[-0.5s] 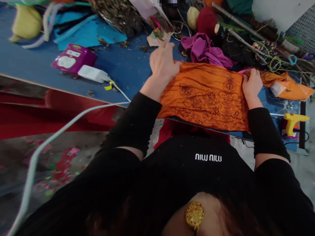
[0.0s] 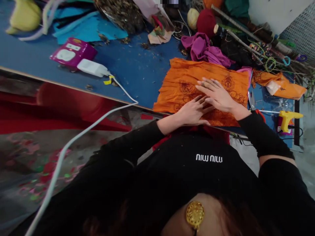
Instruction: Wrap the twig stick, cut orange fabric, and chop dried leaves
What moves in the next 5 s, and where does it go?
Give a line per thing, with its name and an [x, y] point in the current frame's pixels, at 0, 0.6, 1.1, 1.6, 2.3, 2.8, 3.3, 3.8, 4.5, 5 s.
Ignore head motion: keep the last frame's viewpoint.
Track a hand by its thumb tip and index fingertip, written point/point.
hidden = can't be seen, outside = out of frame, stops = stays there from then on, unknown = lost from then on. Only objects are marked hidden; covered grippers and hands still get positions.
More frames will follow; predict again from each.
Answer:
orange embroidered cloth: [203, 90] [203, 90] [203, 90] [203, 90] [203, 90] [206, 98] [117, 27] [148, 53] stops
round white floral cloth: [157, 21] [157, 21] [157, 21] [157, 21] [157, 21] [157, 21] [157, 21] [157, 12] [181, 24] [222, 91]
left hand: [210, 125]/[216, 107] [199, 109]/[212, 106] [199, 96]/[186, 75] [211, 92]/[213, 80] [216, 120]/[220, 103] [199, 108]/[203, 108] [60, 3]/outside [154, 22]/[149, 3] [166, 32]/[169, 19] [209, 85]/[209, 85]
right hand: [205, 98]/[196, 85] [202, 87]/[201, 73] [202, 86]/[200, 72] [208, 106]/[215, 90] [244, 125]/[250, 114] [251, 121]/[256, 114] [250, 121]/[256, 116] [254, 117]/[260, 113] [248, 110]/[252, 104] [242, 94]/[238, 86]

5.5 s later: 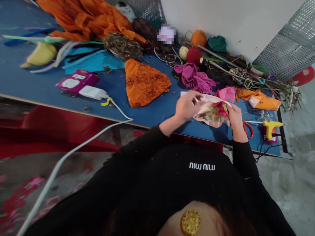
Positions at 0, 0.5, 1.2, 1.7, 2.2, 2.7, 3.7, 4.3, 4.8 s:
round white floral cloth: [212, 110] [212, 109] [228, 86] [201, 117] [201, 121] [200, 121] [195, 117] stops
crumpled magenta cloth: [194, 79] [194, 79] [194, 79] [194, 79] [194, 79] [194, 79] [192, 74] [191, 68] [193, 75]
left hand: [203, 103]/[201, 96] [191, 95]/[194, 95] [184, 70]/[189, 70] [186, 103]/[191, 101] [195, 104]/[199, 99] [198, 104]/[201, 105] [178, 78]/[177, 76] [184, 75]/[184, 76] [165, 60]/[169, 57]
right hand: [225, 102]/[224, 109] [222, 116]/[223, 102] [246, 100]/[241, 95] [221, 123]/[217, 118] [214, 106]/[209, 109] [203, 95]/[200, 94] [196, 81]/[194, 79] [188, 78]/[184, 74] [191, 75]/[190, 78]

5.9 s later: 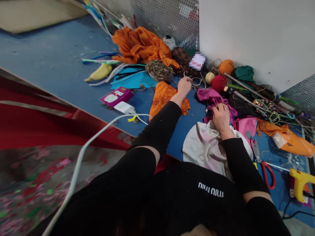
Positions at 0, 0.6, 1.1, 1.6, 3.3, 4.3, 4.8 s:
handful of dried leaves: hidden hidden hidden hidden hidden [202, 106] [218, 136]
right hand: [214, 110]/[212, 109] [214, 111]/[211, 108] [214, 111]/[211, 109] [214, 110]/[211, 109] [213, 110]/[210, 109] [219, 102]/[218, 96] [223, 133]/[224, 133]

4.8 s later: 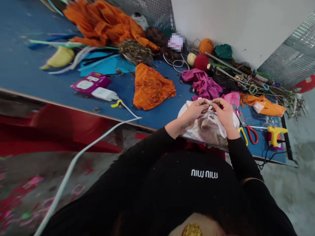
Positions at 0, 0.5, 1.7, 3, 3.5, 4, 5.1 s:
handful of dried leaves: [207, 107] [207, 115] [209, 114] [212, 117] [211, 117] [210, 108] hidden
right hand: [211, 103]/[212, 104] [218, 110]/[212, 106] [213, 113]/[213, 110] [221, 110]/[217, 110] [211, 119]/[209, 117] [221, 118]/[215, 113] [222, 108]/[219, 106]

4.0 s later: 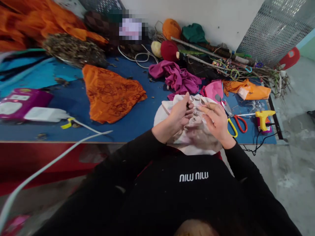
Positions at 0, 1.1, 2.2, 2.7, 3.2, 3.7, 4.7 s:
round white floral cloth: [191, 125] [190, 123] [185, 104] [187, 105] [186, 104] [186, 103] [186, 108]
left hand: [189, 92]/[188, 103] [176, 69]/[179, 68] [185, 89]/[189, 89] [193, 85]/[196, 82] [167, 124]/[166, 120] [159, 124]/[159, 118] [177, 91]/[180, 92]
right hand: [204, 114]/[197, 109] [206, 101]/[204, 99] [198, 96]/[197, 90] [185, 141]/[180, 123] [199, 108]/[202, 97] [200, 109]/[204, 98] [200, 134]/[197, 126]

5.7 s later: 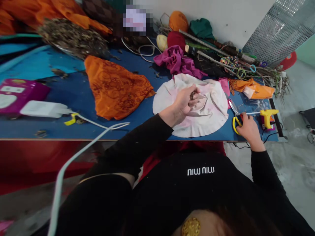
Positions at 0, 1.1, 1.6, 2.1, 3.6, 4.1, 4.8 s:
scissors with red and yellow handles: [238, 115] [237, 105] [254, 123] [250, 124] [214, 105] stops
pink cloth with dark circle: [224, 87] [228, 90] [232, 97] stops
handful of dried leaves: [193, 95] [198, 96] [200, 96] [200, 96] [198, 98] [199, 100] [200, 97]
left hand: [196, 84]/[196, 92] [199, 102]/[201, 94] [204, 97]/[205, 94] [200, 98]/[203, 91] [203, 100]/[199, 96] stops
right hand: [239, 126]/[242, 114] [232, 109]/[237, 101] [248, 130]/[254, 120] [243, 133]/[250, 121] [212, 114]/[212, 104] [215, 111]/[213, 103] [211, 113]/[212, 103]

